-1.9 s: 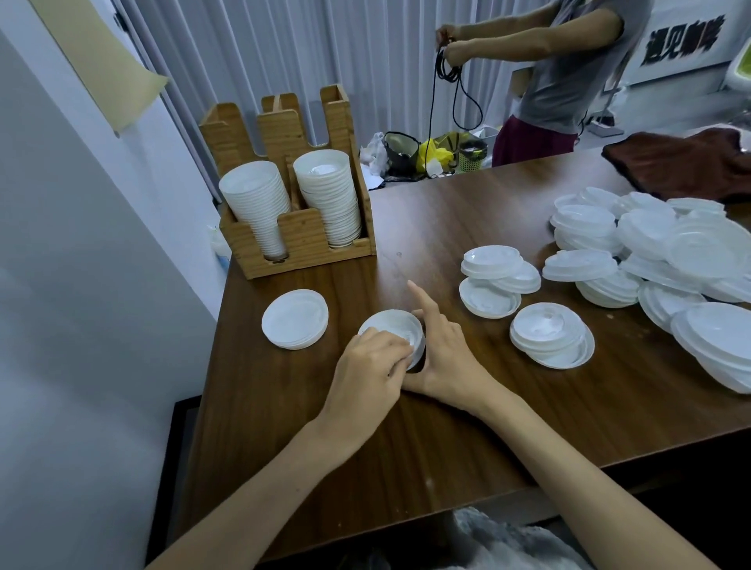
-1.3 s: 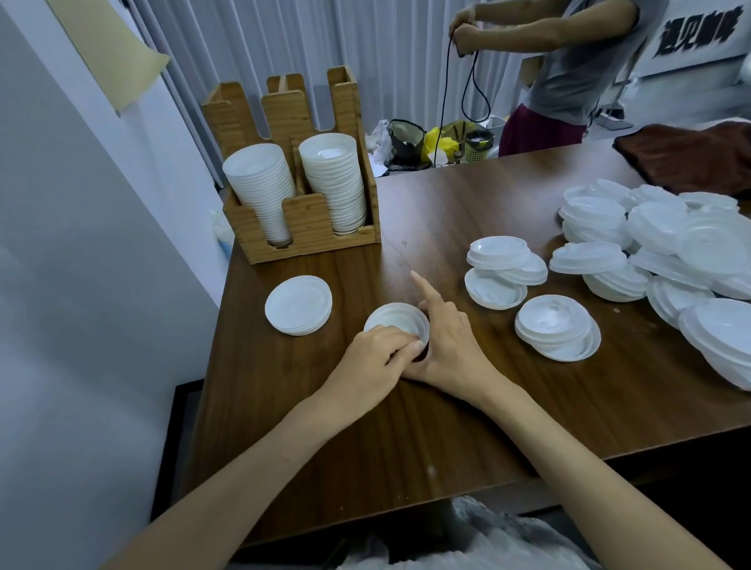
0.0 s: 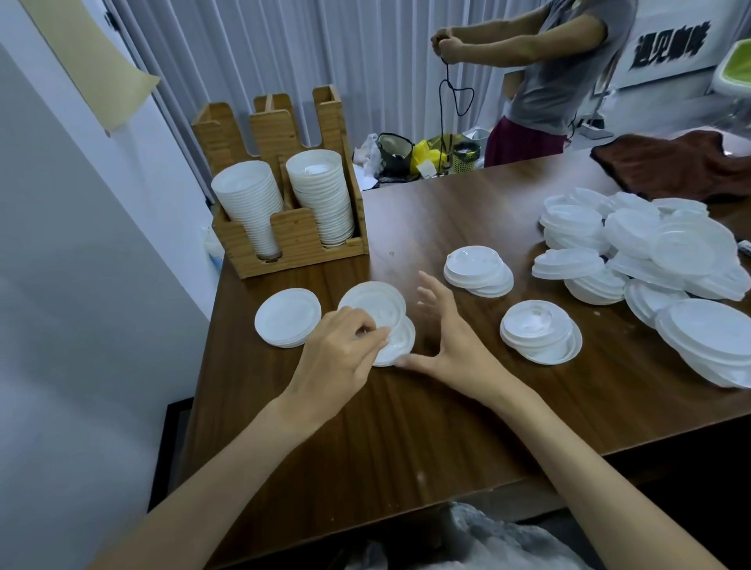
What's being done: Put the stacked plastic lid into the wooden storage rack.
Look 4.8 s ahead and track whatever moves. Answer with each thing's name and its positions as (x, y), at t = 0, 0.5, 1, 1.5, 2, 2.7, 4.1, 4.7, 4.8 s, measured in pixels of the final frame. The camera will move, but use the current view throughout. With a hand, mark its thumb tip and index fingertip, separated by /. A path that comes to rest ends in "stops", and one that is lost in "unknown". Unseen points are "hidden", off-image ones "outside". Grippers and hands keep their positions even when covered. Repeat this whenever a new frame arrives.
stack of white plastic lids: (388, 341) (383, 340) (385, 338) (392, 319) stops
white plastic lid: (372, 309) (381, 333) (385, 333) (392, 316) stops
translucent white lid: (474, 262) (474, 262) (474, 262) (470, 262) (434, 253) (256, 291) (281, 310) stops
few nested white lids: (487, 281) (487, 281) (487, 281) (487, 281) (487, 281) (487, 281) (487, 281) (478, 276) (469, 274)
left hand: (377, 341)/(384, 329) (392, 360)/(398, 348) (393, 355)/(399, 348) (404, 344)/(408, 333) (385, 307)/(392, 295) (270, 306)/(271, 294) (303, 319)/(314, 307) (383, 297)/(389, 300) (379, 293)/(385, 298)
right hand: (390, 362)/(413, 274) (373, 370)/(396, 279) (392, 370)/(395, 285) (441, 273)/(467, 236) (411, 272)/(442, 210) (303, 343)/(304, 251) (301, 331)/(301, 257) (462, 283)/(481, 258) (454, 280)/(473, 249)

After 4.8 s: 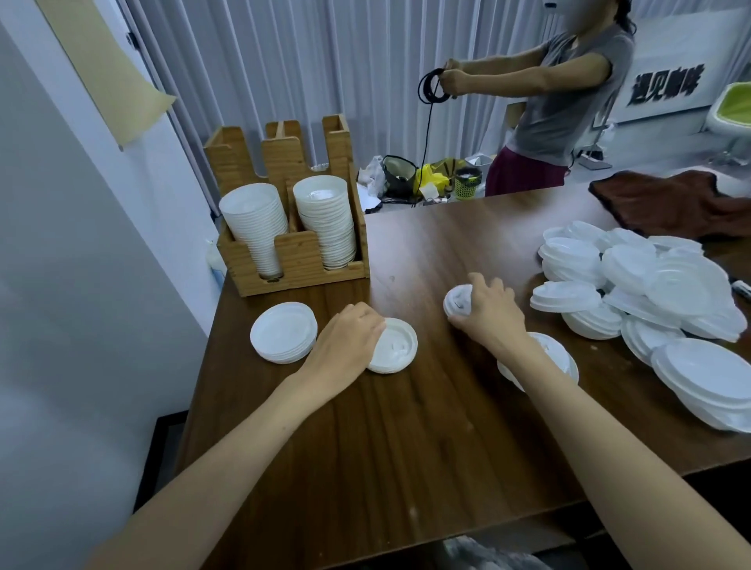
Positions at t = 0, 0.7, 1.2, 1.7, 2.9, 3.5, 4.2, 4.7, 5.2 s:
few nested white lids: (467, 303) (386, 296) (386, 340) (387, 337) (390, 340) (402, 332) hidden hidden hidden
short stack of white lids: (537, 355) (537, 355) (537, 355) (537, 355) (537, 355) (537, 355) (433, 323) (396, 324) (395, 328)
left hand: (378, 319)/(384, 323) (375, 319)/(384, 302) (370, 368)/(389, 354) (389, 354)/(396, 344) (400, 357)/(405, 340) (419, 346)/(419, 328) (421, 303)/(432, 306) (398, 340)/(403, 326) (412, 343)/(417, 332)
right hand: (452, 308)/(472, 278) (379, 327)/(393, 281) (371, 378)/(405, 289) (368, 366)/(405, 286) (372, 368)/(409, 287) (476, 333)/(503, 294) (401, 347)/(452, 266) (383, 367)/(426, 277) (381, 356)/(421, 279)

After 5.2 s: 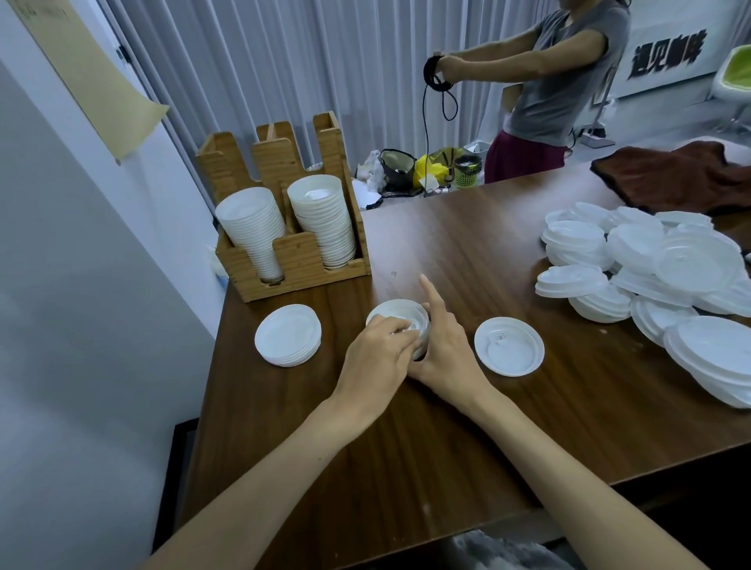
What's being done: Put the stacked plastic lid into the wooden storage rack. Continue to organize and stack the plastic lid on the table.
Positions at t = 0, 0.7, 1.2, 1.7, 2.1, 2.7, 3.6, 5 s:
stack of white plastic lids: (398, 333) (400, 336) (401, 334) (401, 334) (401, 334) (399, 331) (389, 312) (316, 180)
white plastic lid: (508, 346) (508, 346) (508, 346) (395, 319) (406, 297) (402, 323) (388, 303) hidden
left hand: (416, 338)/(421, 326) (420, 334)/(424, 334) (412, 310)/(422, 315) (386, 289)/(405, 275) (411, 312)/(408, 284) (397, 346)/(406, 334) (380, 338)/(391, 311) (320, 187)/(316, 171)
right hand: (386, 353)/(422, 273) (400, 353)/(424, 273) (449, 339)/(496, 262) (414, 298)/(419, 267) (427, 288)/(415, 281) (430, 302)/(420, 319) (405, 299)/(410, 280) (310, 209)/(340, 158)

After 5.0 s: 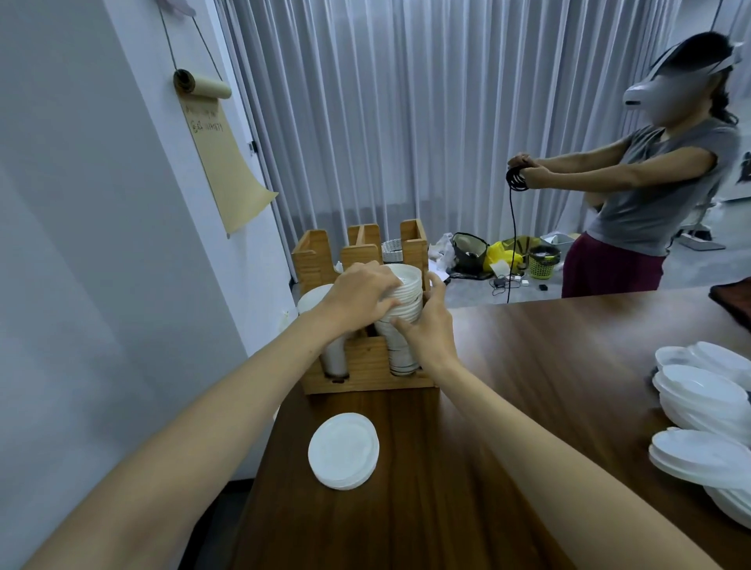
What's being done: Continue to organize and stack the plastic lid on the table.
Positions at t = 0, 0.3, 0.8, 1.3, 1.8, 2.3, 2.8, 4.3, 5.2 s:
translucent white lid: (704, 451) (704, 451) (704, 451) (704, 451) (693, 448) (681, 445) (544, 427) (523, 426) (523, 426)
few nested white lids: (702, 468) (702, 468) (702, 468) (702, 468) (691, 463) (681, 459) (543, 443) (522, 443) (522, 443)
wide translucent white lid: outside outside outside outside outside outside (612, 488) (608, 499) (608, 499)
left hand: (400, 297)/(399, 281) (399, 300)/(401, 285) (398, 313)/(403, 272) (419, 318)/(428, 271) (634, 441)/(648, 394) (725, 497)/(724, 444) (535, 464)/(539, 438) (359, 457)/(364, 437) (368, 463)/(372, 452)
right hand: (387, 317)/(424, 270) (389, 315)/(425, 272) (396, 318)/(432, 274) (425, 328)/(449, 288) (668, 442)/(667, 407) outside (564, 488)/(621, 433) (326, 487)/(373, 390) (335, 485)/(373, 392)

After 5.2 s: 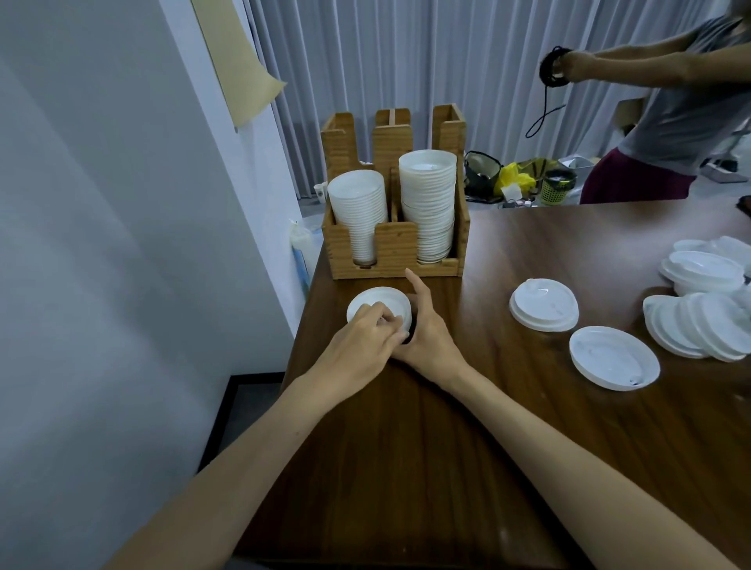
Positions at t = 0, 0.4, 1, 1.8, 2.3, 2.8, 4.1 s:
stack of translucent white lids: (379, 316) (432, 324) stops
translucent white lid: (544, 301) (544, 301) (538, 299) (437, 301) (438, 318) (440, 316) hidden
wide translucent white lid: (614, 357) (614, 357) (614, 357) (614, 357) (614, 357) (614, 357) (475, 290)
left hand: (402, 326)/(403, 321) (451, 339)/(455, 329) (440, 315)/(447, 307) (433, 322)/(444, 308) (447, 338)/(457, 324) (453, 333)/(458, 320) (449, 309)/(454, 296)
right hand: (370, 344)/(406, 269) (427, 353)/(459, 279) (513, 308)/(543, 264) (425, 361)/(479, 271) (424, 346)/(472, 274) (427, 351)/(465, 280) (448, 309)/(490, 246)

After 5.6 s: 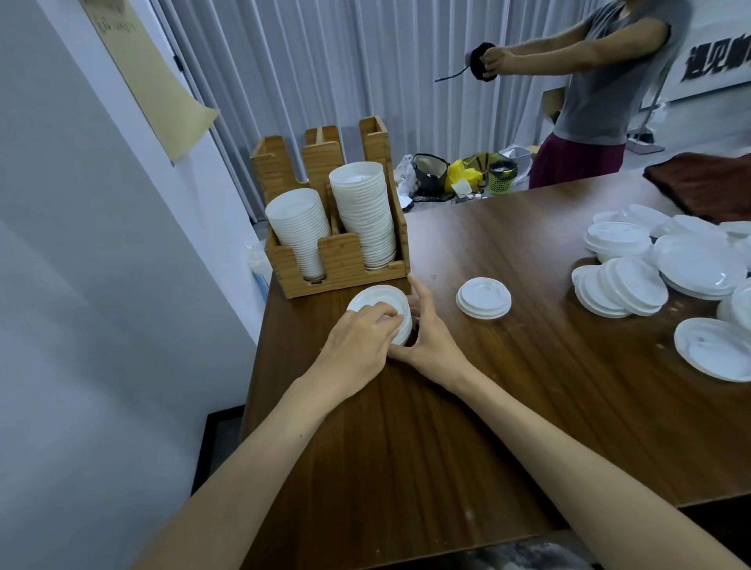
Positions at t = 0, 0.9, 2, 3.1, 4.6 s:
few nested white lids: (483, 297) (483, 297) (462, 327) (471, 325) (471, 325)
few nested translucent lids: (638, 283) (638, 283) (638, 283) (595, 286) (362, 302)
left hand: (394, 322)/(403, 312) (392, 318)/(399, 310) (458, 346)/(474, 333) (525, 320)/(542, 311) (370, 317)/(376, 302)
right hand: (373, 344)/(408, 274) (401, 335)/(411, 279) (493, 322)/(481, 310) (584, 309)/(596, 302) (363, 330)/(395, 262)

